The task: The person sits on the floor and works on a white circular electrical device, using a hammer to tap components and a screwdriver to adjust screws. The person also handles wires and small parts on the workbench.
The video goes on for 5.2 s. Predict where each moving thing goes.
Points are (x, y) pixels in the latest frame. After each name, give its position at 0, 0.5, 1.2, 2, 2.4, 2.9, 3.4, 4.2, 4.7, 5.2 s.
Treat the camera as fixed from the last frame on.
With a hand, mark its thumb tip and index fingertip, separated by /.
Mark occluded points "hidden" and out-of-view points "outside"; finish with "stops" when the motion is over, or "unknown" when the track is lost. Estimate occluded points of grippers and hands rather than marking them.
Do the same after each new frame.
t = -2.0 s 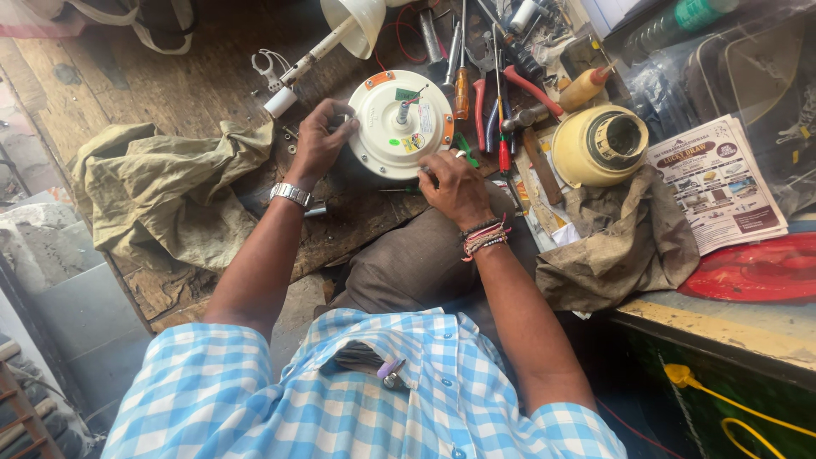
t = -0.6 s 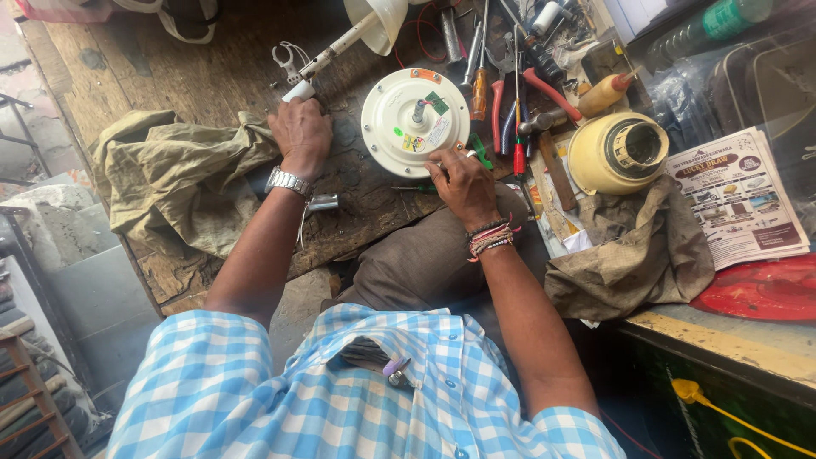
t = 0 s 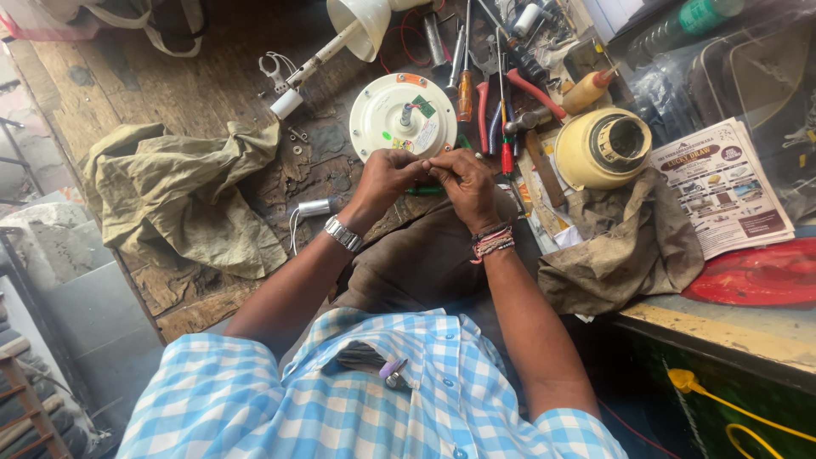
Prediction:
left hand: (425, 161)/(425, 163) (359, 120)/(354, 103) (353, 115)/(353, 99) stops
right hand: (430, 167)/(433, 159) (469, 130)/(471, 125) (454, 127)/(455, 120) stops

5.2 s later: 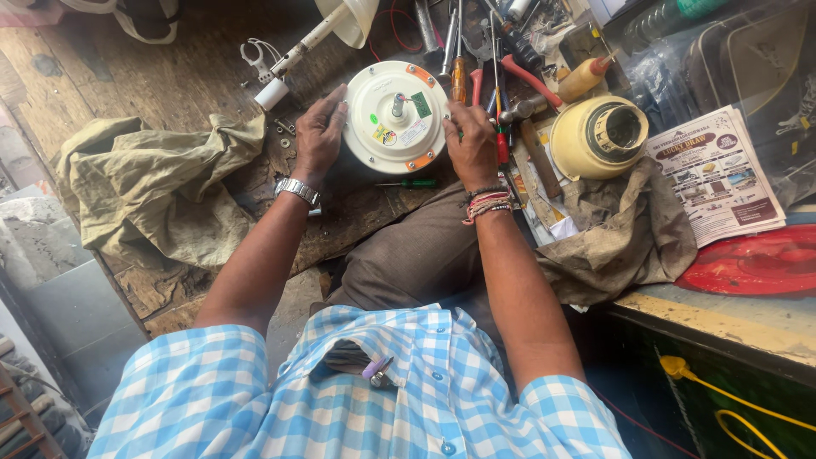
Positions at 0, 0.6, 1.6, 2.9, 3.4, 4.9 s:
black-handled screwdriver: (511, 34) (511, 34) (511, 34) (511, 34) (506, 23) (491, 109)
left hand: (342, 106)/(341, 86) (342, 105)/(342, 85) (343, 104)/(341, 84) (361, 127)/(347, 88) (363, 126)/(350, 91) (354, 110)/(348, 93)
right hand: (442, 121)/(450, 106) (437, 118)/(449, 104) (440, 117)/(450, 106) (489, 93)/(499, 94) (517, 49)/(531, 23) (485, 106)/(521, 49)

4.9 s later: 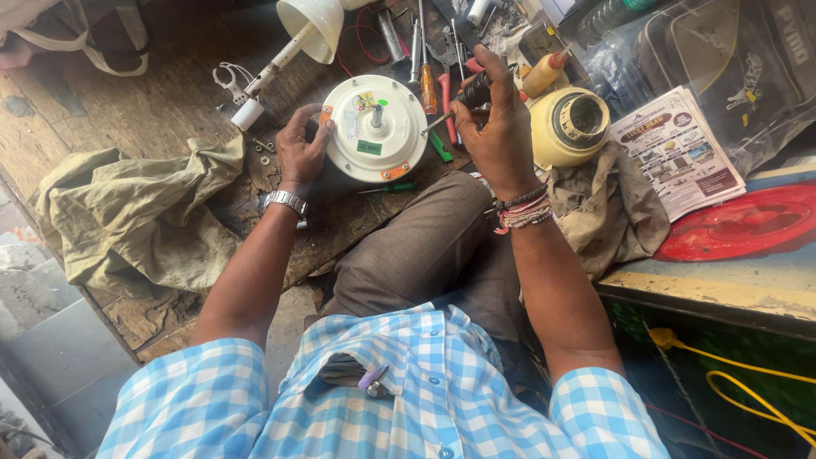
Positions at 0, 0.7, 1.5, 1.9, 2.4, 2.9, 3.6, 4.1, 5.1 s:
right hand: (454, 106)/(480, 49) (436, 105)/(466, 51) (435, 96)/(463, 32) (439, 94)/(467, 33) (437, 94)/(455, 42) (437, 97)/(459, 35) (444, 99)/(460, 43) (442, 96)/(463, 38) (437, 94)/(461, 38)

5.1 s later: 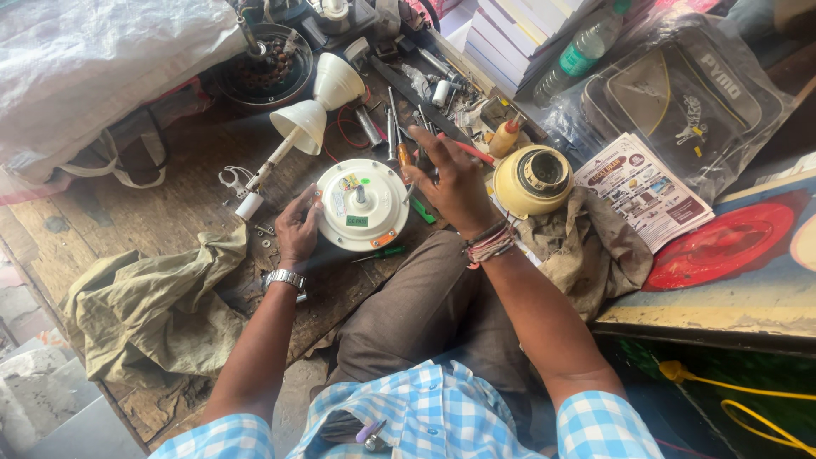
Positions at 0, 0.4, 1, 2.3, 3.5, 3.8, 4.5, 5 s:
right hand: (404, 171)/(414, 126) (408, 174)/(417, 129) (405, 174)/(413, 126) (409, 171)/(417, 125) (414, 169)/(416, 122) (411, 172)/(416, 128) (409, 165)/(412, 116) (415, 174)/(399, 140)

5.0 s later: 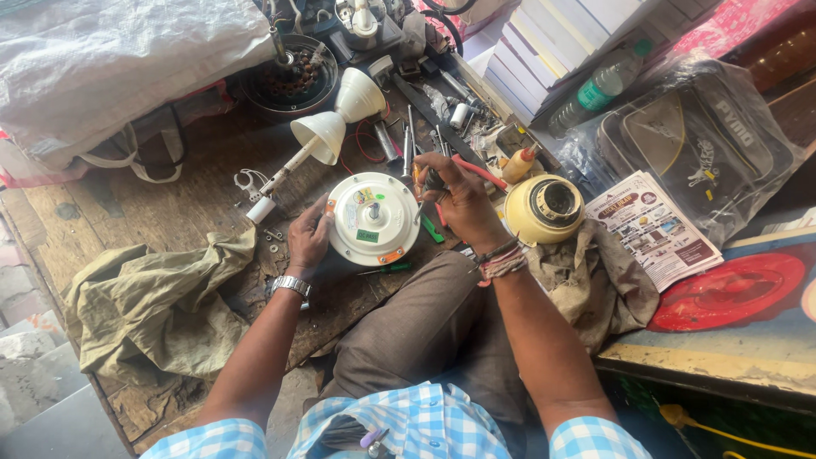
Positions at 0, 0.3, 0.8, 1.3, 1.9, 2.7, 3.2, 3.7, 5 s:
black-handled screwdriver: (427, 194) (455, 191) (466, 196) (446, 195) (442, 200) (432, 203) (426, 201) stops
left hand: (331, 215)/(327, 193) (329, 216)/(326, 195) (339, 243)/(321, 236) (394, 220)/(368, 178) stops
right hand: (431, 194)/(419, 160) (455, 177)/(479, 150) (463, 194)/(497, 160) (440, 194)/(464, 153) (433, 199)/(460, 158) (423, 202)/(437, 159) (417, 200)/(424, 158) (416, 199)/(432, 152) (416, 198)/(419, 152)

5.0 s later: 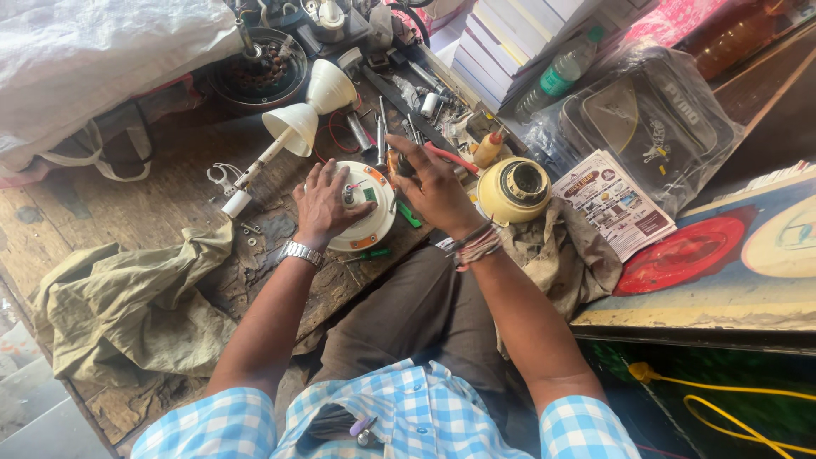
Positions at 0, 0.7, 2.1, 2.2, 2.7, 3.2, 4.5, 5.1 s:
left hand: (373, 208)/(345, 169) (372, 207)/(345, 168) (371, 203)/(344, 170) (367, 197)/(343, 170) stops
right hand: (391, 180)/(391, 135) (383, 181)/(384, 135) (397, 182)/(389, 145) (399, 183)/(390, 149) (409, 170)/(417, 131) (404, 173)/(407, 140) (411, 132)/(397, 135) (419, 143)/(406, 141)

